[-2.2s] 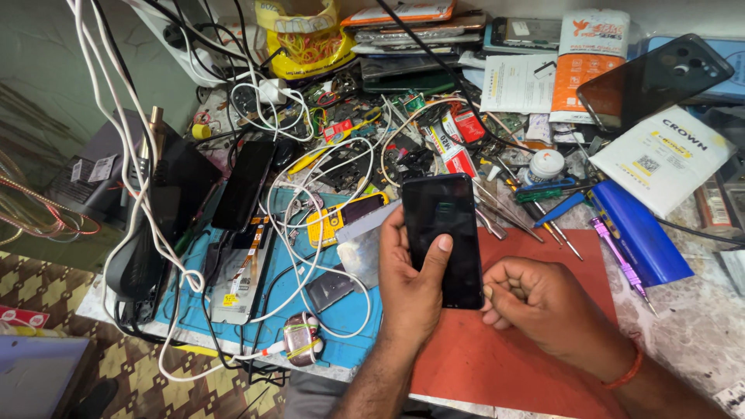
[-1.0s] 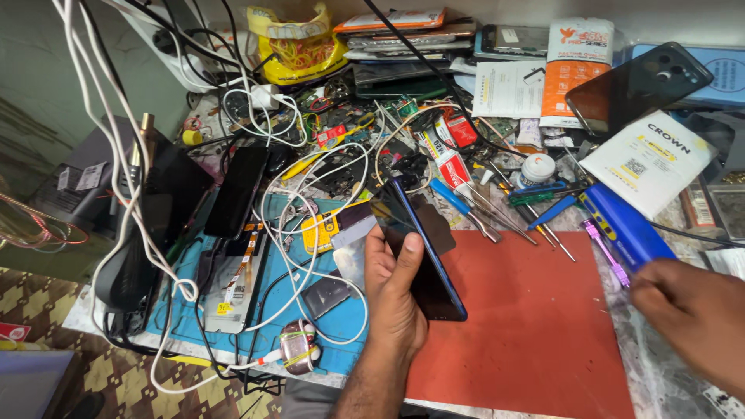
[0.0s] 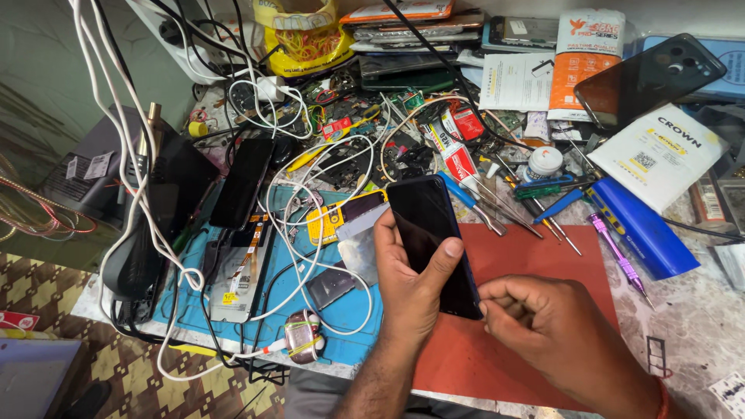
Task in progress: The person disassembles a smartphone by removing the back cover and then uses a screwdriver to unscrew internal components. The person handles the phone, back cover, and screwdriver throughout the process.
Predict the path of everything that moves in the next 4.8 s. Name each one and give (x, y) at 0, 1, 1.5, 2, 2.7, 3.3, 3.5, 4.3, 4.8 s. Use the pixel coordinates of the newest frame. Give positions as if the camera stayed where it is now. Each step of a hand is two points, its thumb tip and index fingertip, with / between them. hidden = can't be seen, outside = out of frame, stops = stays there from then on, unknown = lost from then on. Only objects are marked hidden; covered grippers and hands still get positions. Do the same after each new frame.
black smartphone: (434, 247) (449, 251) (473, 259) (506, 268) (531, 280) (539, 257) (497, 247) (462, 274) (468, 283)
dark blue phone back cover frame: (442, 246) (449, 251) (476, 256) (508, 264) (533, 278) (539, 250) (499, 240) (466, 266) (470, 278)
left hand: (456, 243)/(417, 206) (483, 250)/(437, 212) (517, 279)/(455, 215) (539, 313)/(477, 230) (553, 330)/(500, 237) (538, 295)/(448, 215) (468, 242)/(434, 208) (409, 233)/(413, 214) (436, 254)/(421, 215)
right hand: (487, 311)/(475, 301) (489, 283)/(505, 296) (513, 220)/(497, 229) (557, 252)/(535, 262) (518, 233)/(544, 250) (594, 217)/(572, 224) (578, 261)/(556, 245) (507, 306)/(505, 284) (466, 259)/(466, 238)

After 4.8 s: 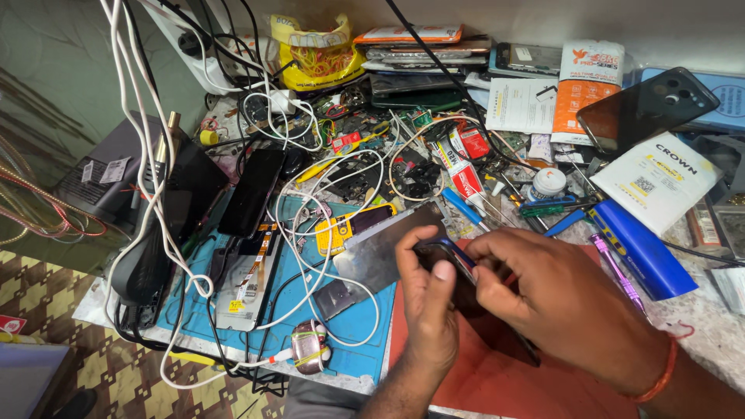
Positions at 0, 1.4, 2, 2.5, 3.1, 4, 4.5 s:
black smartphone: (475, 298) (438, 290) (428, 299) (432, 303) (434, 306) stops
dark blue phone back cover frame: (477, 293) (480, 260) (492, 254) (499, 270) (498, 273) (499, 274) (535, 247)
left hand: (444, 269)/(430, 229) (428, 311)/(414, 215) (376, 270)/(403, 207) (375, 270)/(417, 204) (376, 271)/(418, 206) (381, 273)/(428, 208) (385, 272)/(426, 209)
right hand: (474, 274)/(473, 254) (505, 235)/(483, 226) (529, 231)/(497, 232) (514, 245)/(489, 235) (506, 248)/(486, 240) (508, 246)/(489, 241) (573, 238)/(559, 222)

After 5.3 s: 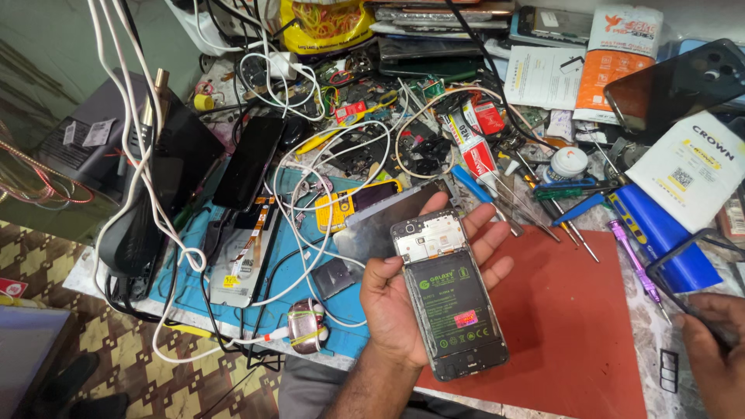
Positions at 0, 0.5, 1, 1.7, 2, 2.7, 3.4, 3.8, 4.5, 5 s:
black smartphone: (449, 294) (453, 301) (461, 297) (482, 297) (523, 306) (518, 304) (518, 302) (522, 302) (509, 299) (501, 300)
dark blue phone back cover frame: (712, 291) (691, 332) stops
purple precision screwdriver: (637, 267) (637, 267) (637, 267) (637, 267) (637, 267) (616, 232) (589, 217) (596, 217) (537, 242) (511, 250)
left hand: (393, 255)/(444, 191) (404, 272)/(445, 198) (413, 277)/(451, 204) (423, 264)/(427, 201) (491, 352)/(494, 265) (486, 336)/(473, 249) (488, 338)/(460, 229) stops
right hand: (678, 316)/(694, 313) (478, 349)/(517, 279) (438, 356)/(496, 272) (483, 341)/(529, 248) (535, 343)/(534, 255) (627, 247)/(640, 210) (560, 230)/(613, 182) (578, 227)/(636, 170) (508, 262)/(548, 204) (499, 268)/(508, 217)

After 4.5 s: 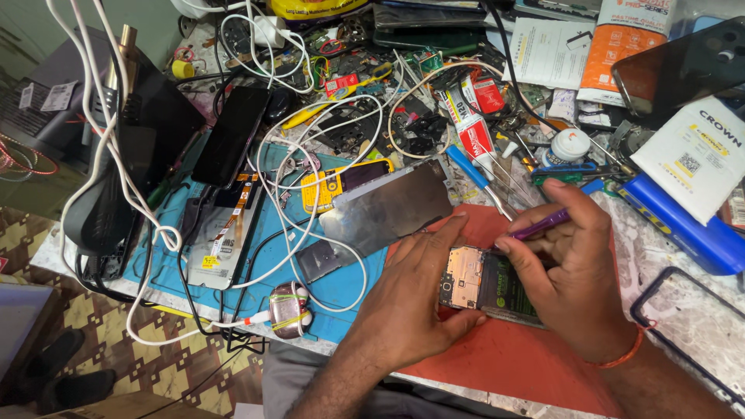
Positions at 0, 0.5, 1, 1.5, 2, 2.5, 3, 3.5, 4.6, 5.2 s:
black smartphone: (505, 286) (496, 287) (490, 287) (497, 286) (503, 289) (504, 286) (499, 288) stops
purple precision screwdriver: (537, 227) (509, 237) (495, 219) (497, 228) (507, 223) (515, 218) (508, 234) (510, 243) (498, 255) (499, 255)
left hand: (479, 322)/(457, 215) (480, 322)/(457, 217) (478, 323)/(445, 211) (477, 319)/(460, 227) (481, 324)/(471, 245) (482, 323)/(474, 244) (484, 320)/(468, 243) (483, 319)/(469, 242) (480, 324)/(466, 232) (483, 325)/(468, 235)
right hand: (505, 248)/(550, 188) (496, 255)/(508, 201) (480, 229)/(478, 176) (493, 241)/(482, 187) (493, 242)/(499, 177) (500, 243)/(511, 173) (500, 259)/(498, 184) (492, 260)/(487, 218) (487, 261)/(478, 222) (495, 261)/(481, 214)

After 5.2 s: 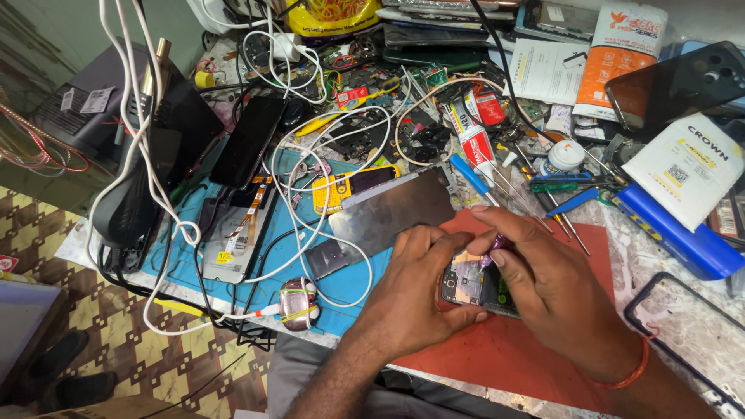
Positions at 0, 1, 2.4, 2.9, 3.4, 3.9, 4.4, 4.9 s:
purple precision screwdriver: (496, 246) (499, 242) (490, 245) (497, 245) (493, 254) (486, 245) (494, 239) (541, 235)
left hand: (481, 320)/(469, 235) (480, 281)/(483, 248) (441, 247)/(460, 238) (478, 273)/(484, 252) (486, 275)/(473, 262) (484, 275)/(463, 258) (438, 256)/(455, 234) (460, 309)/(475, 237)
right hand: (494, 258)/(481, 213) (479, 258)/(482, 209) (486, 257)/(480, 216) (485, 256)/(483, 215) (476, 273)/(471, 229) (480, 257)/(476, 215) (485, 258)/(486, 205) (523, 255)/(564, 189)

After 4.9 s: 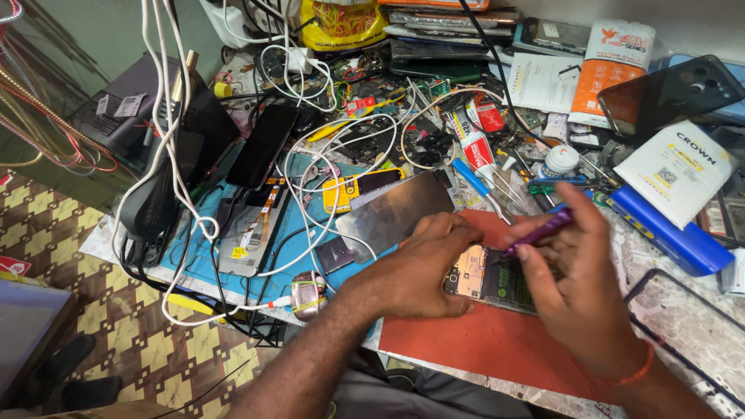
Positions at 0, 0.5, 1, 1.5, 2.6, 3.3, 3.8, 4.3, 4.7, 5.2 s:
black smartphone: (508, 280) (518, 278) (523, 280) (518, 280) (519, 284) (522, 283) (513, 278) stops
purple precision screwdriver: (540, 232) (559, 248) (559, 248) (554, 250) (505, 276) (514, 269) (508, 272) (511, 268) (521, 280) (527, 276)
left hand: (464, 304)/(477, 236) (467, 306)/(483, 240) (467, 308)/(479, 240) (465, 309)/(475, 236) (468, 309)/(478, 238) (469, 310)/(480, 239) (455, 304)/(462, 212) stops
right hand: (524, 252)/(561, 188) (543, 260)/(594, 207) (543, 260)/(593, 210) (533, 263)/(588, 206) (487, 292)/(495, 248) (496, 289)/(505, 240) (499, 290)/(499, 238) (496, 294)/(512, 234) (503, 299)/(528, 237) (510, 297)/(539, 234)

